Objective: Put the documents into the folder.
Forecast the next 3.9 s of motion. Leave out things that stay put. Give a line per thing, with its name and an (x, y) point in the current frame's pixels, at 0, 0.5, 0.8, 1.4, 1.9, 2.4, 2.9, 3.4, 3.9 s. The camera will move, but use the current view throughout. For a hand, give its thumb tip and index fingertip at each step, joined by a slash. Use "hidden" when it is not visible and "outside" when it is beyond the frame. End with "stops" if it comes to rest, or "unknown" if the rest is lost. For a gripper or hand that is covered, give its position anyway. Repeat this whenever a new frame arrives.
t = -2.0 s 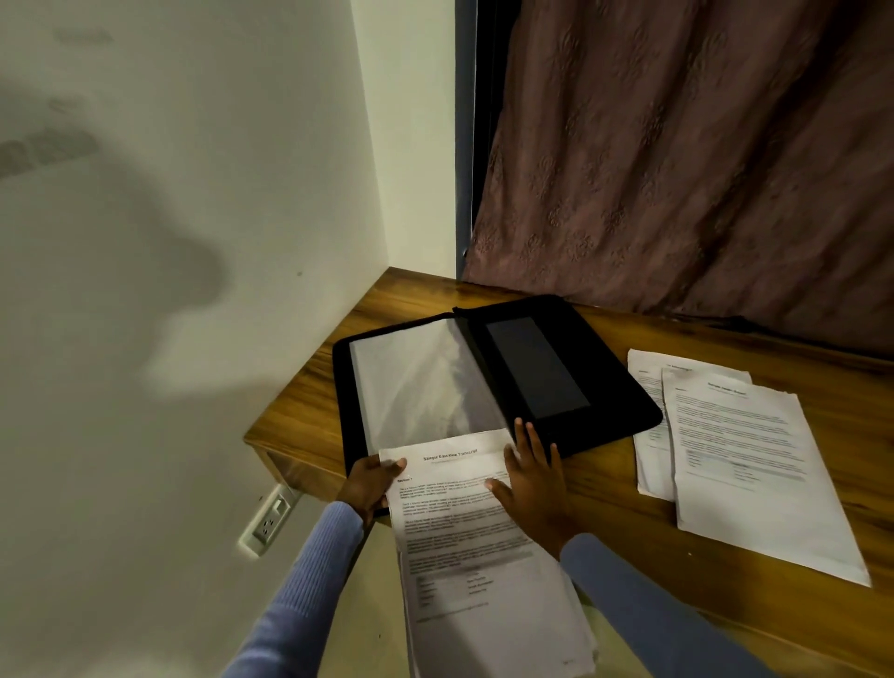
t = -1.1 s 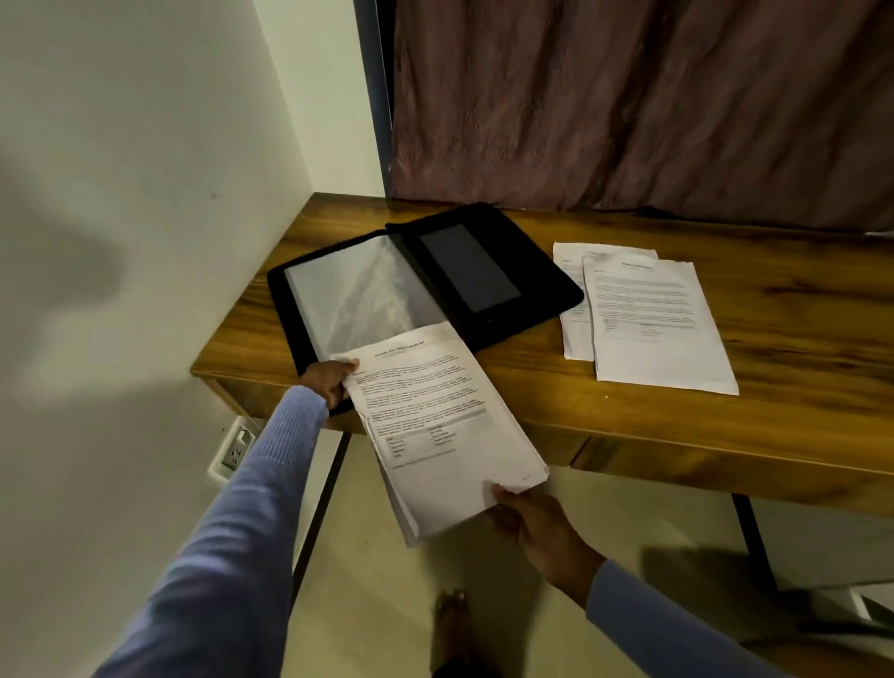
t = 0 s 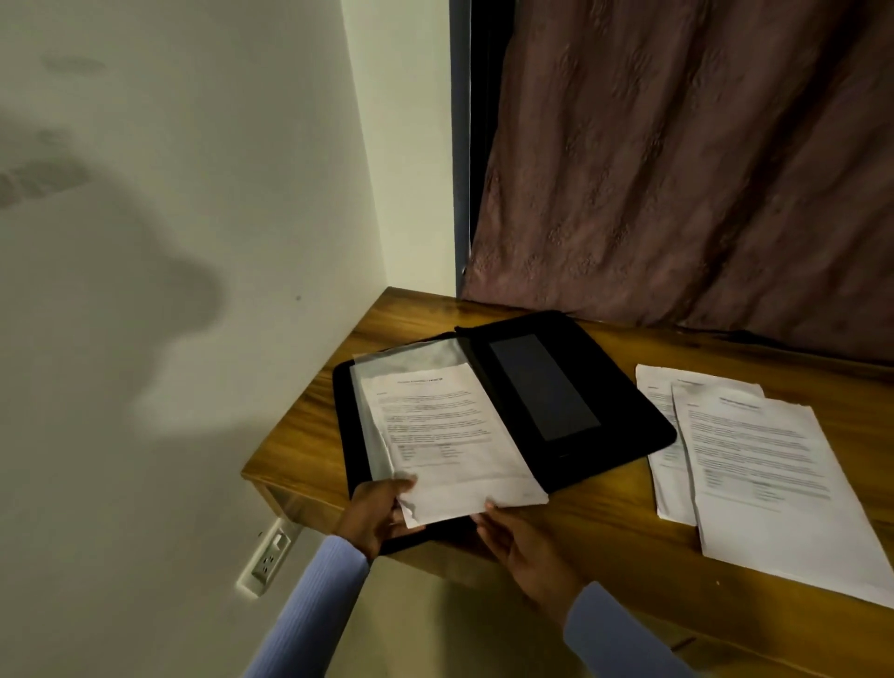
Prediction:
stack of printed documents: (447, 439) (441, 427) (441, 430) (433, 405) (441, 396) (536, 358) (544, 380) stops
stack of printed documents: (775, 484) (775, 484) (775, 484) (775, 484) (775, 484) (775, 484) (775, 484) (763, 481) (791, 464)
left hand: (418, 482)/(416, 486) (417, 480)/(415, 482) (414, 479)/(413, 480) (416, 480)/(424, 476) (428, 450)/(442, 442) (503, 415)/(508, 419) (610, 429)/(617, 434) (725, 446)/(705, 437) (777, 412)/(755, 399)
right hand: (480, 511)/(483, 503) (476, 490)/(476, 485) (469, 499)/(472, 492) (458, 473)/(460, 473) (432, 473)/(437, 440) (601, 402)/(599, 397) (703, 452)/(703, 446) (794, 468)/(797, 462) (822, 453)/(819, 461)

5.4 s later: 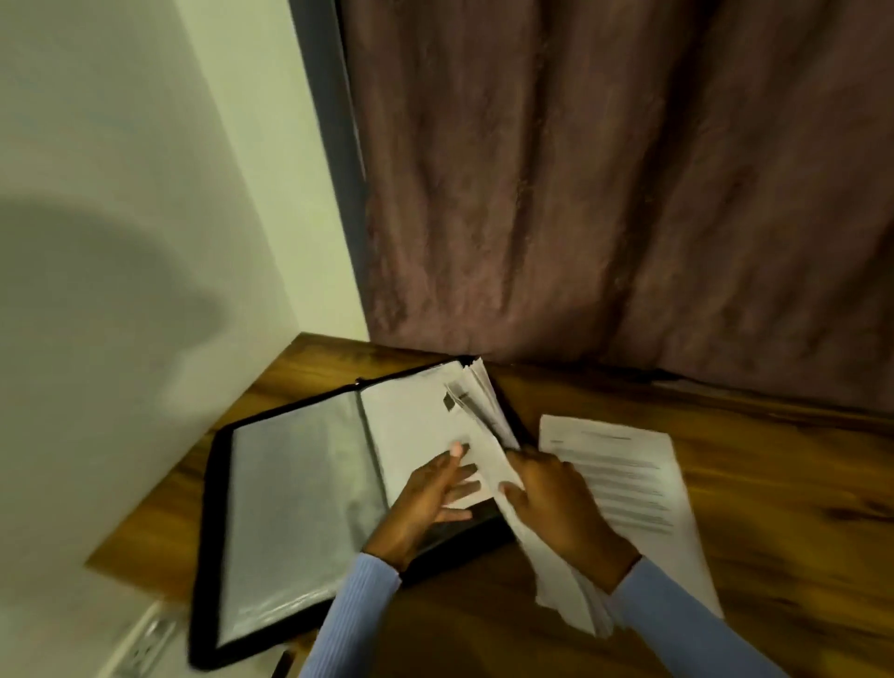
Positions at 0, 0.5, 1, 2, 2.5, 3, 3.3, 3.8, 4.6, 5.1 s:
stack of printed documents: (520, 496) (426, 590) (403, 649) (319, 579) outside outside outside outside (327, 545) (315, 492)
left hand: (457, 444)/(474, 443) (277, 603)/(273, 589) (226, 622)/(254, 588) (233, 555)/(214, 545) (261, 572)/(256, 577) (252, 596)/(257, 596) (250, 602)/(256, 593) (247, 610)/(255, 598) (243, 583)/(239, 583) (245, 572)/(241, 575)
right hand: (496, 469)/(498, 443) (398, 561)/(398, 525) (371, 665)/(375, 652) (328, 624)/(329, 625) (354, 610)/(345, 546) (367, 627)/(382, 569) outside/(427, 639) outside (324, 667)/(334, 663) (310, 592)/(309, 591)

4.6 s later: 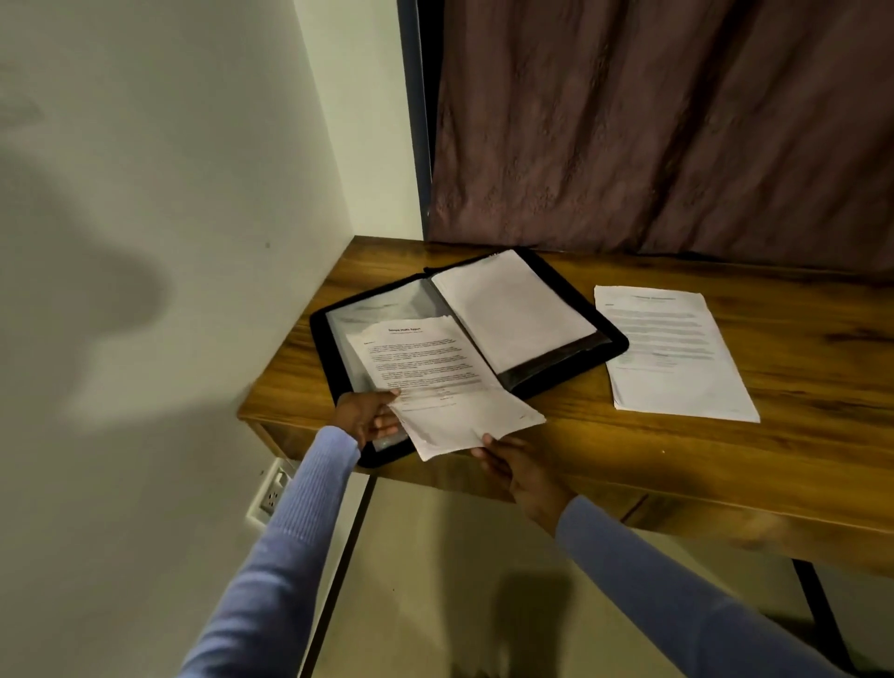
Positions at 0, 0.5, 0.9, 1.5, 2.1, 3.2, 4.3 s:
stack of printed documents: (439, 386) (418, 351) (418, 352) (410, 333) (423, 283) (510, 309) (510, 309)
stack of printed documents: (670, 350) (670, 350) (670, 350) (670, 350) (670, 350) (670, 350) (721, 356)
left hand: (403, 394)/(397, 396) (403, 387)/(398, 390) (404, 384)/(400, 388) (406, 386)/(412, 388) (453, 317)/(460, 322) (634, 352)/(631, 360) (694, 330)/(673, 326)
right hand: (481, 439)/(486, 438) (450, 403)/(451, 400) (454, 405)/(461, 399) (442, 377)/(440, 378) (459, 329)/(459, 322) (702, 355)/(699, 356) (751, 423)/(750, 395)

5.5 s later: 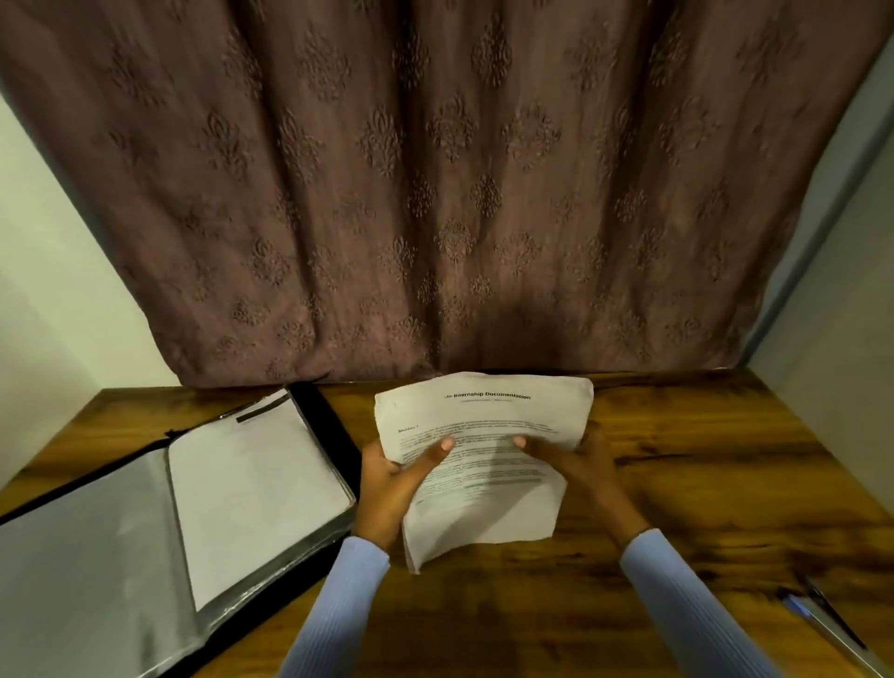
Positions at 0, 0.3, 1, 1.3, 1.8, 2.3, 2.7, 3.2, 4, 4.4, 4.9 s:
stack of printed documents: (483, 461) (484, 455) (364, 543) (262, 625) outside outside outside outside outside outside outside
left hand: (448, 444)/(438, 419) (439, 434)/(440, 422) (278, 464)/(332, 477) (88, 652)/(97, 640) outside outside outside outside outside outside outside
right hand: (521, 445)/(531, 419) (516, 438)/(536, 408) (343, 515)/(333, 477) (248, 598)/(230, 548) outside outside outside outside outside outside outside

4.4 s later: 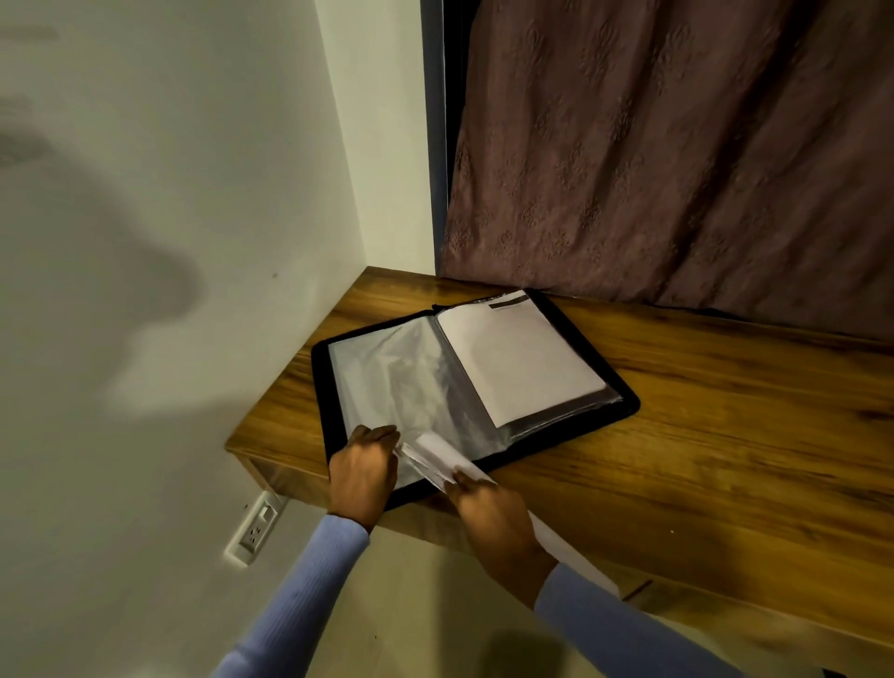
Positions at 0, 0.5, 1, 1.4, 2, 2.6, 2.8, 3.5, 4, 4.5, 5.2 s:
stack of printed documents: (489, 503) (445, 470) (474, 541) (468, 547) (462, 536) (456, 484) (456, 496) (454, 479) (418, 403) (417, 387) (408, 383)
left hand: (381, 465)/(391, 445) (403, 418)/(389, 436) (404, 444)/(405, 450) (380, 460)/(382, 462) (382, 464)/(382, 454) (387, 458)/(383, 454) (389, 464)/(380, 462) (385, 463)/(374, 457) (390, 446)/(381, 444) (390, 438)/(383, 437) (373, 450)/(375, 454)
right hand: (470, 529)/(451, 492) (452, 482)/(434, 449) (477, 457)/(462, 423) (502, 482)/(512, 461) (513, 648)/(509, 631) (497, 568)/(504, 548) (498, 582)/(508, 553) (501, 569)/(499, 557) (453, 461)/(449, 456) (447, 444)/(444, 446) (443, 451)/(440, 449)

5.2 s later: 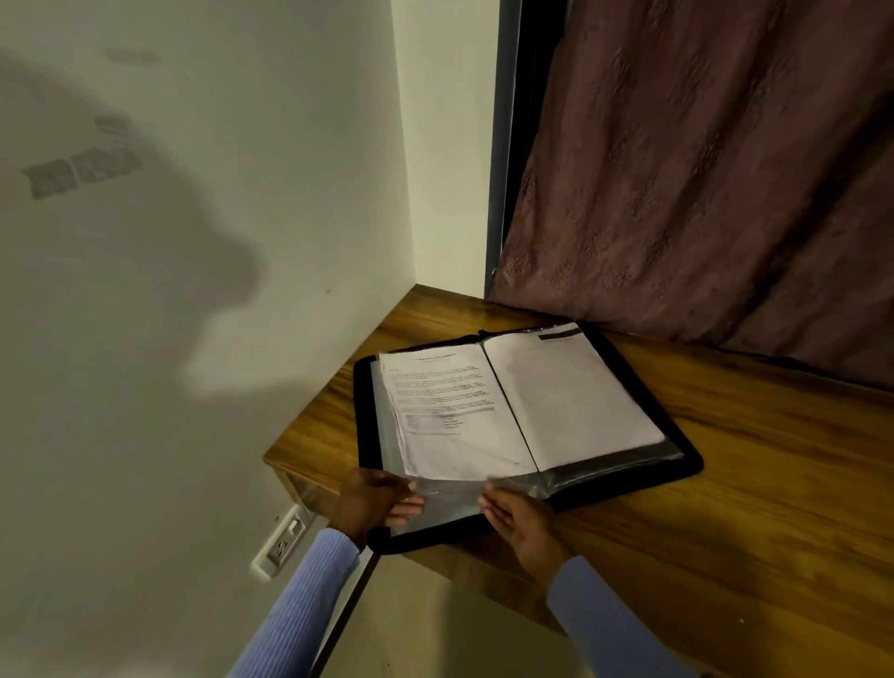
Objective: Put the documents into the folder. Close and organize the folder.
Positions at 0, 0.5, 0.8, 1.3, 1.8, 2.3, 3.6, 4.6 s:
black zip folder with clear sleeves: (514, 419) (510, 421) (535, 432) (610, 448) (616, 450) (670, 440) (645, 463) (636, 458)
stack of printed documents: (567, 396) (565, 396) (593, 407) (678, 441) (679, 440) (670, 379) hidden hidden
stack of printed documents: (451, 414) (449, 416) (471, 421) (538, 428) (541, 430) (604, 438) hidden hidden
left hand: (413, 485)/(414, 489) (434, 482)/(401, 452) (439, 486)/(420, 453) (516, 480)/(496, 448) (658, 534)/(631, 493) (679, 482)/(655, 451) (659, 516)/(632, 526) (525, 371)/(531, 374)
right hand: (485, 493)/(481, 490) (610, 466)/(647, 449) (643, 493)/(687, 477) (776, 553)/(794, 551) (826, 544)/(825, 548) (827, 375)/(826, 361) (736, 538)/(713, 513) (536, 341)/(551, 368)

